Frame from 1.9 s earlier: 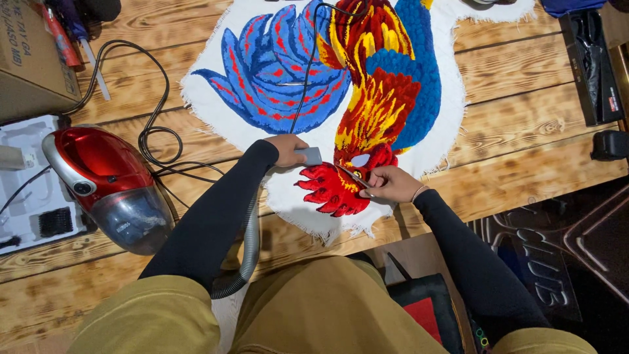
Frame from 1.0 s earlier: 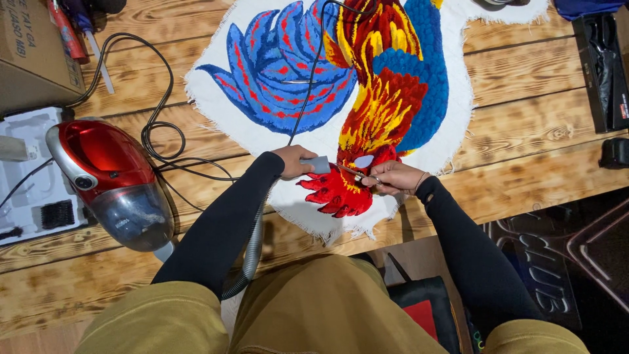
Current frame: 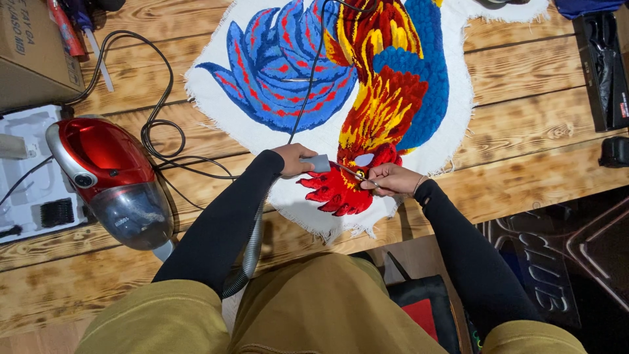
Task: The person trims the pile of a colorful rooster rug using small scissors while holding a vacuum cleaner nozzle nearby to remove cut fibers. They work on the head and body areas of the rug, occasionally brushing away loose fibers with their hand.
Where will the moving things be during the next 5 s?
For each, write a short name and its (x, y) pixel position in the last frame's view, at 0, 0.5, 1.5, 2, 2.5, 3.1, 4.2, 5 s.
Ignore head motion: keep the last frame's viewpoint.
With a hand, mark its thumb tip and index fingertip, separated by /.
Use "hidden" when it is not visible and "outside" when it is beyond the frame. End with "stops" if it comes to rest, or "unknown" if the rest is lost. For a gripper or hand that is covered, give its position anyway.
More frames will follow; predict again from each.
small metal scissors: (358, 176) (358, 176) (358, 177) (358, 178) (365, 164) (358, 180) (357, 178) (346, 185)
gray vacuum nozzle with hose: (316, 163) (315, 164) (316, 163) (316, 164) (312, 159) (308, 154) (307, 177) (302, 180)
left hand: (313, 167)/(316, 154) (313, 168)/(317, 155) (314, 168)/(317, 155) (313, 168)/(317, 154) (320, 162)/(312, 156) (307, 157)/(299, 150) (302, 184)/(305, 166) (298, 190)/(303, 169)
right hand: (362, 183)/(378, 188) (363, 184)/(379, 188) (364, 187)/(376, 189) (363, 188)/(375, 189) (373, 170)/(380, 180) (360, 190)/(374, 194) (363, 194)/(373, 190) (359, 199)/(365, 189)

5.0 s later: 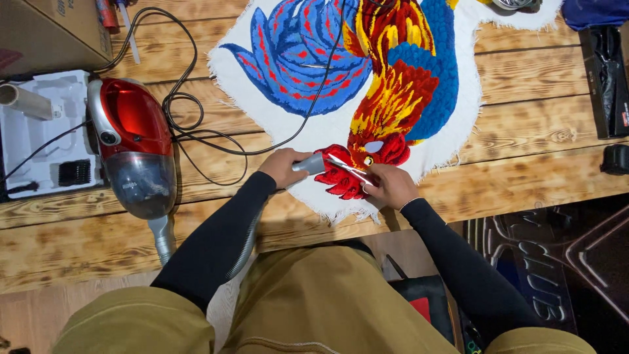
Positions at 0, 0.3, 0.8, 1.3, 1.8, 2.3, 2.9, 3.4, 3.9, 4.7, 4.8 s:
small metal scissors: (354, 172) (357, 168) (354, 182) (342, 184) stops
gray vacuum nozzle with hose: (311, 164) (304, 166) (309, 173) (295, 169) (296, 172) stops
left hand: (307, 174)/(313, 154) (296, 175)/(302, 156) (303, 181)/(308, 162) (290, 177)/(293, 156) (293, 181)/(296, 162) stops
right hand: (366, 186)/(372, 177) (367, 186)/(375, 176) (369, 195)/(376, 189) (358, 195)/(364, 192) (353, 194)/(362, 190) (353, 191)/(361, 189) (351, 196)/(363, 190) stops

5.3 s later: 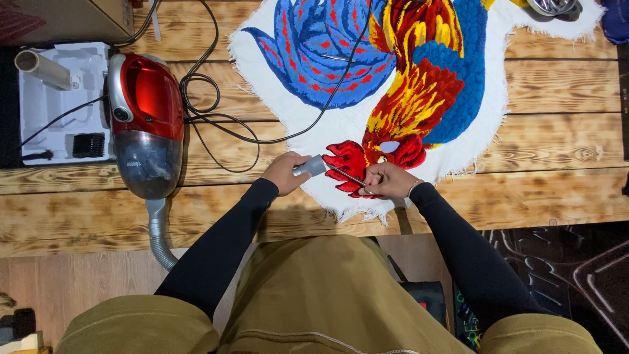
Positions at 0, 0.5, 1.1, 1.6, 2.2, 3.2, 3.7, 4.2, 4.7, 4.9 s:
small metal scissors: (352, 178) (368, 156) (369, 161) (361, 165) (354, 160) (351, 157) (348, 155) (344, 154) stops
gray vacuum nozzle with hose: (312, 166) (301, 157) (301, 159) (263, 144) (309, 160) (306, 164) stops
left hand: (308, 176)/(310, 158) (299, 166)/(297, 148) (299, 168)/(297, 150) (266, 152)/(255, 135) (306, 168)/(311, 153) (301, 171)/(307, 157) stops
right hand: (362, 191)/(372, 189) (370, 167)/(380, 171) (372, 177)/(384, 177) (369, 183)/(376, 173) (370, 174)/(374, 169) (363, 164)/(369, 163) (361, 164)/(367, 160) stops

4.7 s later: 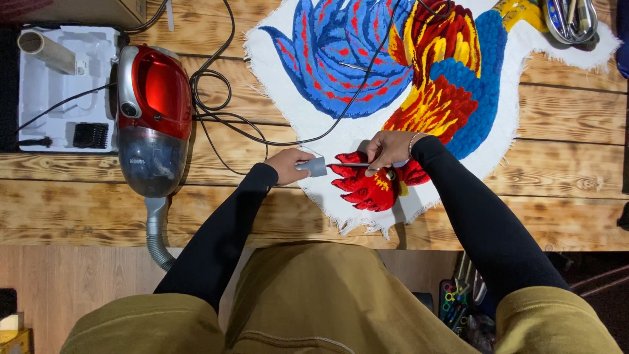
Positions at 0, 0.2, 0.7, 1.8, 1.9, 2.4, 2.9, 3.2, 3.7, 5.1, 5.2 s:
small metal scissors: (355, 164) (354, 164) (355, 164) (354, 165) (354, 165) (364, 168) (355, 162) (327, 155) (330, 151) (373, 161) (374, 160)
gray vacuum nozzle with hose: (313, 167) (313, 167) (314, 167) (314, 167) (314, 167) (305, 165) (289, 134) (289, 135) (287, 134) (316, 166) (315, 162)
left hand: (308, 174)/(316, 160) (308, 174)/(315, 160) (309, 174)/(316, 160) (309, 174)/(317, 160) (309, 174)/(316, 159) (298, 171)/(303, 157) (287, 143)/(287, 126) (287, 144)/(287, 126) (285, 143)/(287, 128) (313, 171)/(308, 158) (312, 169)/(308, 155)
right hand: (368, 174)/(377, 171) (368, 174)/(376, 171) (366, 174)/(378, 171) (363, 178)/(375, 173) (364, 177)/(375, 172) (372, 179)/(384, 177) (362, 182)/(380, 172) (335, 174)/(350, 159) (339, 170)/(354, 160) (376, 182)/(395, 176) (377, 183)/(397, 177)

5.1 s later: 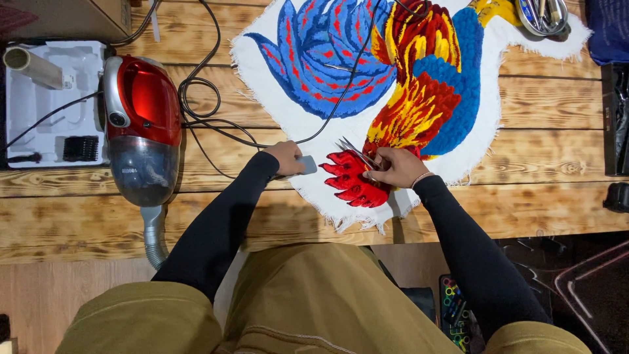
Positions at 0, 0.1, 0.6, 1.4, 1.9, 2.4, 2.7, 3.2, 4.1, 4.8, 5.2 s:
small metal scissors: (361, 156) (362, 156) (383, 165) (382, 202) (384, 191) (381, 196) (370, 200) (367, 212) (416, 206) (445, 196) (444, 178)
gray vacuum nozzle with hose: (306, 165) (305, 161) (311, 150) (299, 195) (332, 222) (331, 226) (307, 223) (320, 192) (320, 160) (374, 153) (413, 141)
left hand: (303, 171)/(298, 158) (302, 168)/(298, 155) (308, 161)/(308, 144) (298, 209)/(297, 191) (328, 237)/(345, 203) (325, 242)/(342, 206) (307, 241)/(315, 208) (321, 203)/(317, 185) (326, 165)/(317, 155) (374, 164)/(371, 142) (413, 153)/(412, 125)
right hand: (364, 177)/(383, 170) (366, 177)/(385, 171) (386, 186)/(400, 181) (388, 224)/(398, 223) (382, 211)/(389, 213) (373, 214)/(383, 217) (364, 217)/(370, 216) (360, 232)/(363, 232) (406, 219)/(405, 219) (429, 207)/(427, 207) (436, 183)/(434, 188)

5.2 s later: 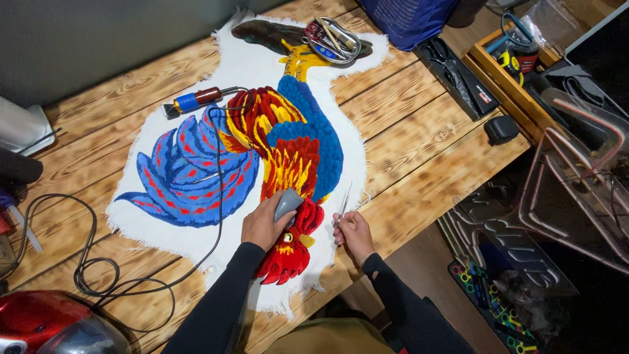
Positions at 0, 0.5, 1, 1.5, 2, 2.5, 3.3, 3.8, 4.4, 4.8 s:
small metal scissors: (343, 208) (338, 182) (335, 181) (336, 182) (336, 182) (337, 180) (371, 130) (361, 87) (336, 112) (304, 141)
gray vacuum nozzle with hose: (288, 204) (314, 178) (324, 170) (326, 173) (326, 173) (326, 172) (330, 168) (352, 210) (319, 204) (326, 204)
left hand: (293, 213)/(280, 191) (319, 175)/(314, 154) (323, 162)/(323, 145) (324, 163)/(325, 145) (324, 164)/(326, 145) (325, 163)/(326, 144) (341, 162)/(329, 144) (364, 205)/(354, 193) (336, 199)/(325, 196) (282, 199)/(271, 202)
right hand: (338, 217)/(341, 221) (332, 193)/(332, 192) (332, 188)/(330, 193) (331, 186)/(332, 192) (330, 186)/(333, 191) (332, 183)/(336, 190) (368, 138)/(372, 139) (360, 101)/(368, 97) (347, 124)/(349, 118) (318, 138)/(312, 131)

